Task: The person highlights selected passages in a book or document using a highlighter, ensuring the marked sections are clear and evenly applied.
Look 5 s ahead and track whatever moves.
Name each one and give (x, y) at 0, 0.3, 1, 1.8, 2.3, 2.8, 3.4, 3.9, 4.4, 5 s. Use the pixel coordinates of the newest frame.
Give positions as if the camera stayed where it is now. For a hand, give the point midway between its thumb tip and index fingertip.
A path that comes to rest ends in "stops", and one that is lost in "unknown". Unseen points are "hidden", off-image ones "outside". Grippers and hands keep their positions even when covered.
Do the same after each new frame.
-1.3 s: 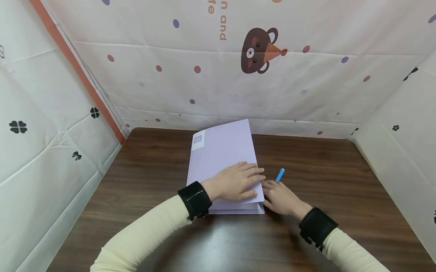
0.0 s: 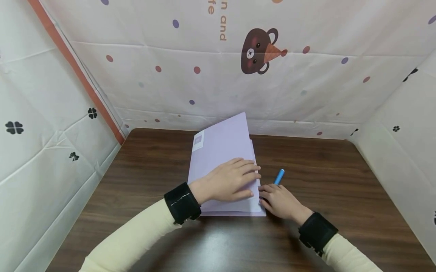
lavender document folder: (223, 160) (223, 161) (222, 163) (211, 172) (207, 172) (204, 173) (203, 174) stops
right hand: (261, 200) (263, 200) (269, 201) (275, 201) stops

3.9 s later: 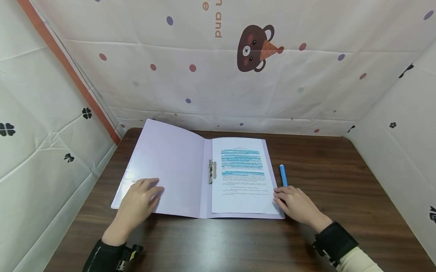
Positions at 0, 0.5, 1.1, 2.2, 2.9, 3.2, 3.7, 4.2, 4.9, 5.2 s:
left hand: (160, 194) (178, 197) (178, 198) (179, 198) (183, 196) (188, 194) (197, 193) (207, 193) (224, 198) (227, 198)
right hand: (277, 201) (276, 201) (276, 201) (276, 201) (277, 199) (279, 197) (288, 181) (290, 177) (287, 179) (287, 179)

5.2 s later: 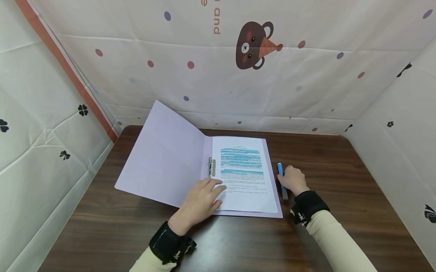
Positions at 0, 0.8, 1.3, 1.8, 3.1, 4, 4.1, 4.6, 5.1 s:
blue highlighter: (282, 178) (284, 175) (278, 170) (265, 170) (251, 179) (254, 184) stops
clear highlighter cap: (285, 194) (288, 193) (281, 190) (267, 190) (237, 192) (234, 192) (234, 192) hidden hidden
left hand: (225, 196) (229, 198) (232, 198) (240, 198) (239, 195) (237, 194) (237, 195) (244, 195) (242, 196)
right hand: (286, 178) (287, 176) (281, 169) (268, 171) (250, 179) (246, 186) stops

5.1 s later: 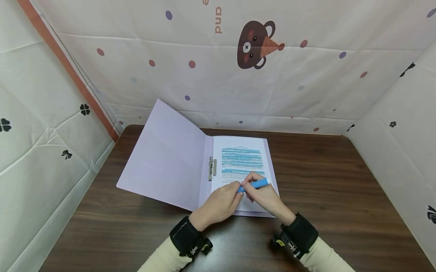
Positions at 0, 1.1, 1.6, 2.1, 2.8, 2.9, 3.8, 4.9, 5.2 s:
blue highlighter: (254, 185) (252, 183) (253, 183) (263, 175) (275, 168) stops
left hand: (243, 196) (242, 193) (240, 192) (233, 195) (232, 210) (233, 211) (237, 226) stops
right hand: (245, 186) (244, 185) (248, 182) (259, 174) (273, 166) (274, 166) (276, 165) (274, 164) (271, 163)

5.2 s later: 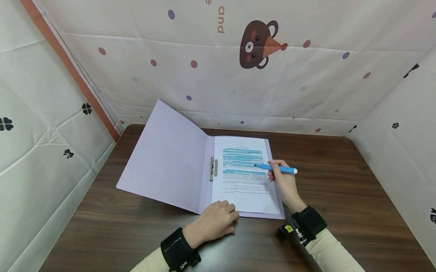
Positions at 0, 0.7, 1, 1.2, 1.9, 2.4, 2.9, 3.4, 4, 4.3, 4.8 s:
left hand: (237, 228) (236, 220) (235, 216) (235, 214) (231, 208) (226, 204) (221, 203) stops

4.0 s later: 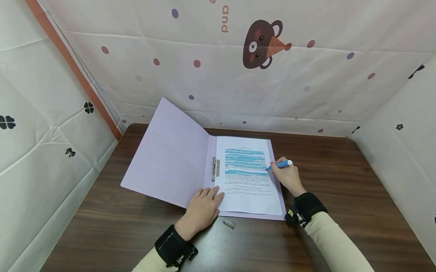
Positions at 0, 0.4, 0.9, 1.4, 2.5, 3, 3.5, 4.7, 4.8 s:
blue highlighter: (279, 165) (280, 166) (279, 165) (278, 163) (258, 159) (249, 160) (243, 161) (237, 162) (237, 162)
right hand: (276, 166) (277, 166) (277, 166) (275, 163) (254, 160) (245, 161) (239, 163) (233, 164) (232, 164)

